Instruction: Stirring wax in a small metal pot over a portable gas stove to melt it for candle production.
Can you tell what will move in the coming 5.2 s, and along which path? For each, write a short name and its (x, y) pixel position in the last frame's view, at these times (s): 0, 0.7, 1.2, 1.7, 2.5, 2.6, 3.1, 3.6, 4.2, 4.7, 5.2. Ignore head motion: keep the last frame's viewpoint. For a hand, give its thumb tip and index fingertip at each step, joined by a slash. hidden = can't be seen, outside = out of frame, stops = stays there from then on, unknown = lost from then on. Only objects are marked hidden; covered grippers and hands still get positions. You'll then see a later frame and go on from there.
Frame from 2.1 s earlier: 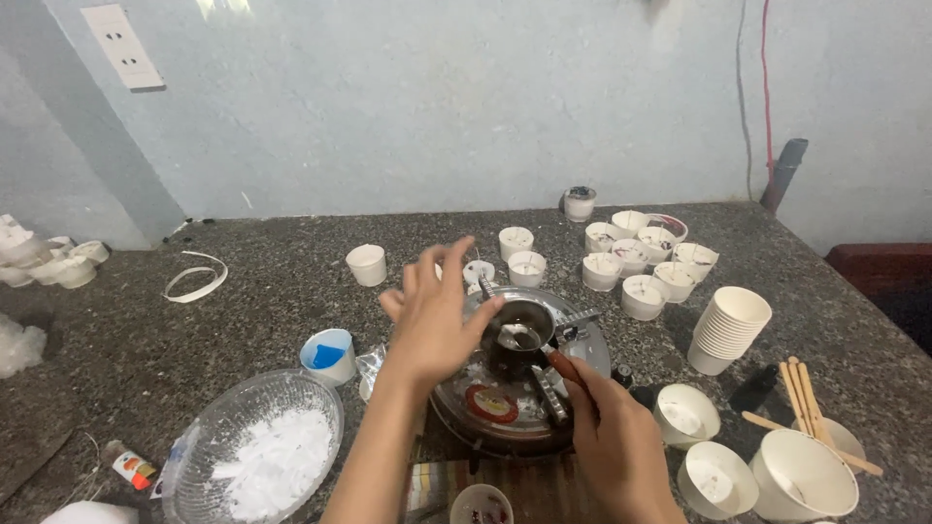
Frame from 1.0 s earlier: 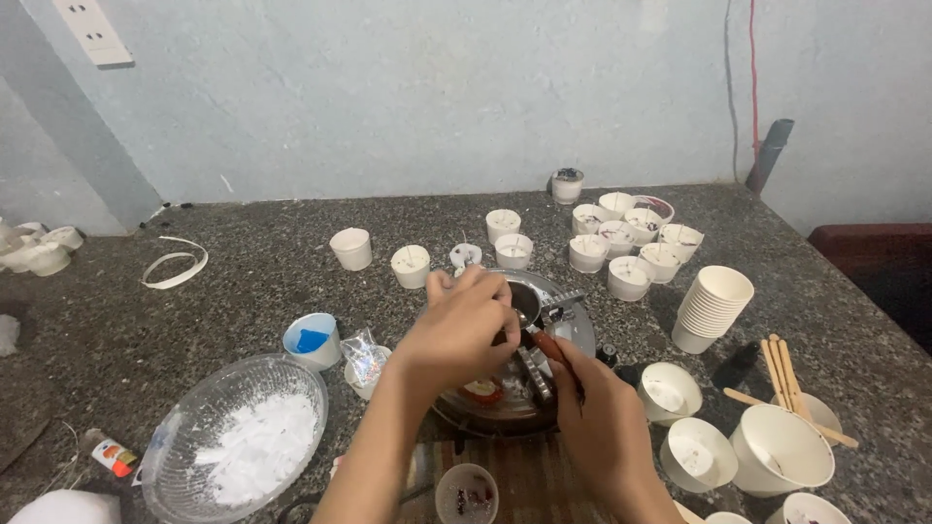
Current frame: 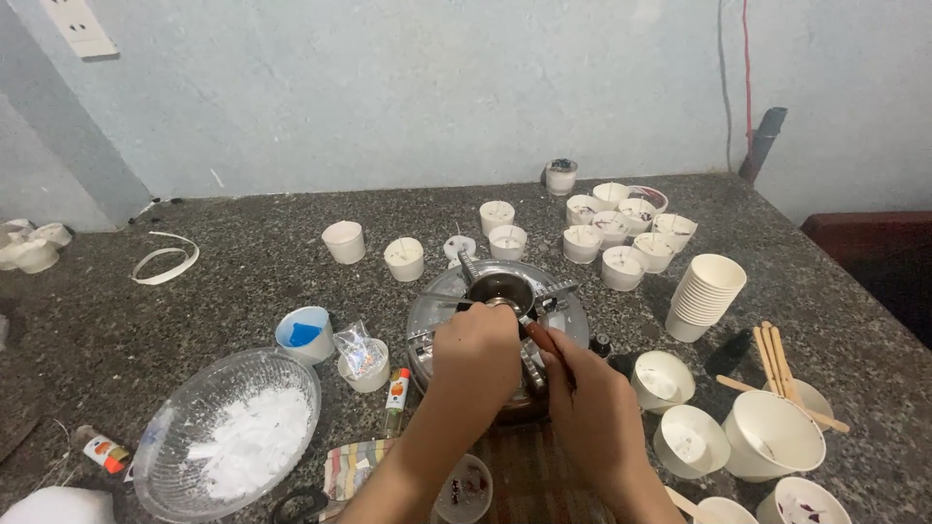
small metal spoon: (498, 301) (497, 303) (497, 302) (496, 303) (497, 303) (497, 303) (500, 302) (473, 308) (490, 302) stops
left hand: (499, 332)/(498, 334) (478, 350)/(475, 346) (496, 326)/(498, 330) (492, 358)/(464, 342) (489, 336)/(491, 331) (492, 334)/(494, 330) (474, 299)/(466, 323) (463, 278)/(431, 263) (488, 256)/(492, 259) (488, 264)/(486, 272) (488, 263)/(487, 263)

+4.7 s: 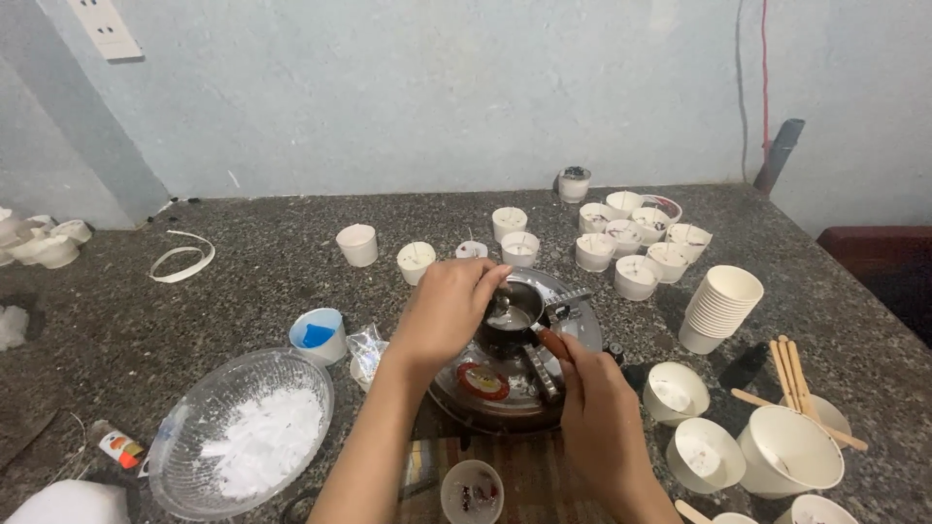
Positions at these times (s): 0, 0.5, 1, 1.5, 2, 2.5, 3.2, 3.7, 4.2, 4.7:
left hand: (504, 269)/(501, 278) (505, 268)/(502, 269) (526, 280)/(524, 299) (513, 270)/(510, 306) (505, 260)/(500, 289) (517, 271)/(522, 264) (514, 275)/(503, 299) (517, 271)/(500, 305) (525, 279)/(523, 280) (528, 282)/(525, 306)

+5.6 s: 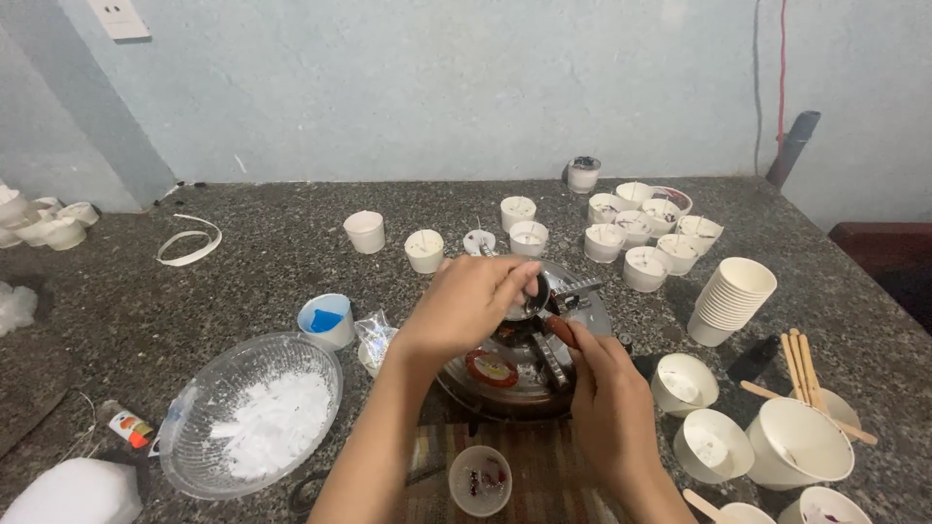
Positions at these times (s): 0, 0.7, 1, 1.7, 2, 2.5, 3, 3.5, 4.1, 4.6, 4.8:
left hand: (535, 266)/(536, 292) (513, 253)/(503, 282) (530, 263)/(528, 292) (505, 245)/(498, 289) (522, 263)/(525, 292) (517, 255)/(517, 282) (487, 235)/(488, 275) (487, 236)/(492, 277) (499, 241)/(496, 286) (496, 242)/(487, 282) (499, 244)/(487, 278)

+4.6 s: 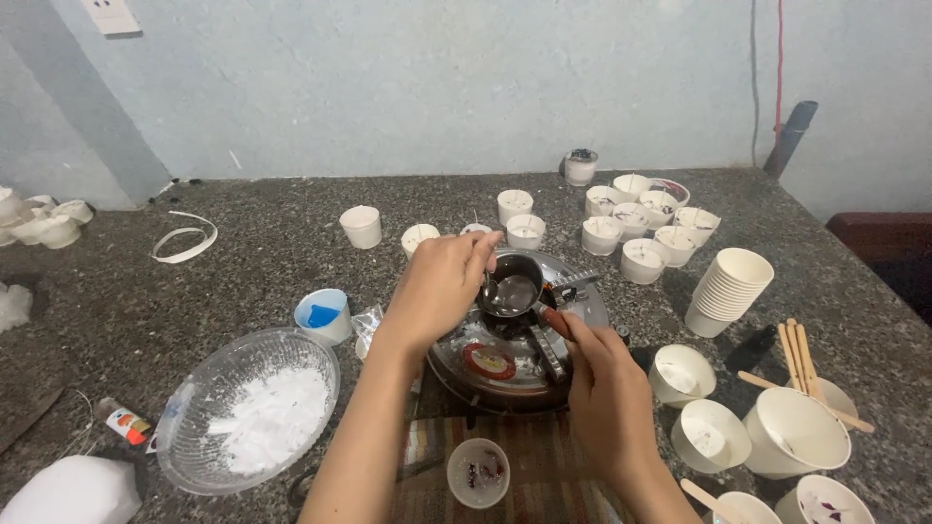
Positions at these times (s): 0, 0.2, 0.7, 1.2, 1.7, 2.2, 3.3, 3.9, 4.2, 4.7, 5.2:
small metal pot with wooden handle: (511, 287) (510, 287) (513, 286) (514, 287) (517, 287) (532, 290) (519, 285) stops
small metal spoon: (488, 285) (489, 290) (494, 283) (490, 276) (500, 289) hidden (509, 282) (518, 294) (511, 287) (523, 280) (522, 279)
left hand: (492, 236)/(484, 276) (495, 238)/(484, 273) (496, 231)/(494, 262) (489, 233)/(486, 271) (500, 238)/(500, 280) (538, 258)/(524, 296) (517, 246)/(519, 254) (528, 253)/(524, 290) (521, 251)/(520, 272) (529, 249)/(533, 253) (525, 249)/(525, 272)

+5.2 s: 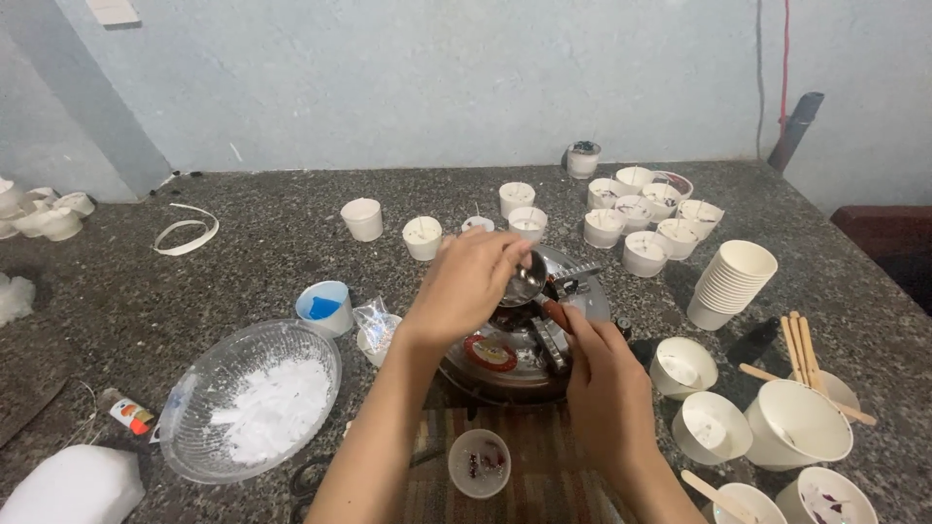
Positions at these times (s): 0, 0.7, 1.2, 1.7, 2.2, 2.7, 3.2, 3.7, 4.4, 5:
small metal pot with wooden handle: (524, 279) (521, 280) (521, 278) (518, 279) (507, 277) (512, 274) (505, 273) (508, 271) (508, 271) (504, 278)
small metal spoon: (524, 274) (513, 281) (510, 277) (502, 274) (484, 272) (477, 288) stops
left hand: (527, 242)/(527, 266) (523, 243)/(516, 274) (521, 240)/(524, 242) (506, 230)/(502, 265) (457, 195)/(477, 251) (435, 178)/(434, 173) (267, 290)/(272, 255) (311, 415)/(307, 374) (319, 388)/(314, 377) (492, 255)/(484, 251)
right hand: (573, 347)/(553, 306) (573, 344)/(553, 307) (577, 345)/(555, 307) (577, 340)/(559, 304) (580, 336)/(575, 307) (580, 337)/(578, 305) (577, 338)/(573, 306) stops

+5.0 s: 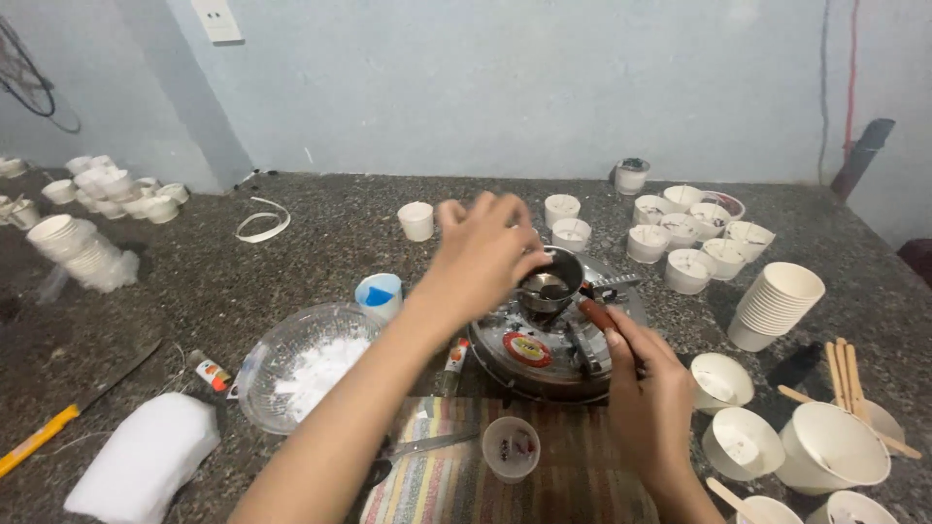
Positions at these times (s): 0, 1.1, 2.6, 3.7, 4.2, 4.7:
left hand: (541, 257)/(533, 254) (326, 343)/(336, 337) (365, 299)/(362, 309) (415, 380)/(419, 360) (410, 425)/(390, 403) (404, 415)/(393, 415)

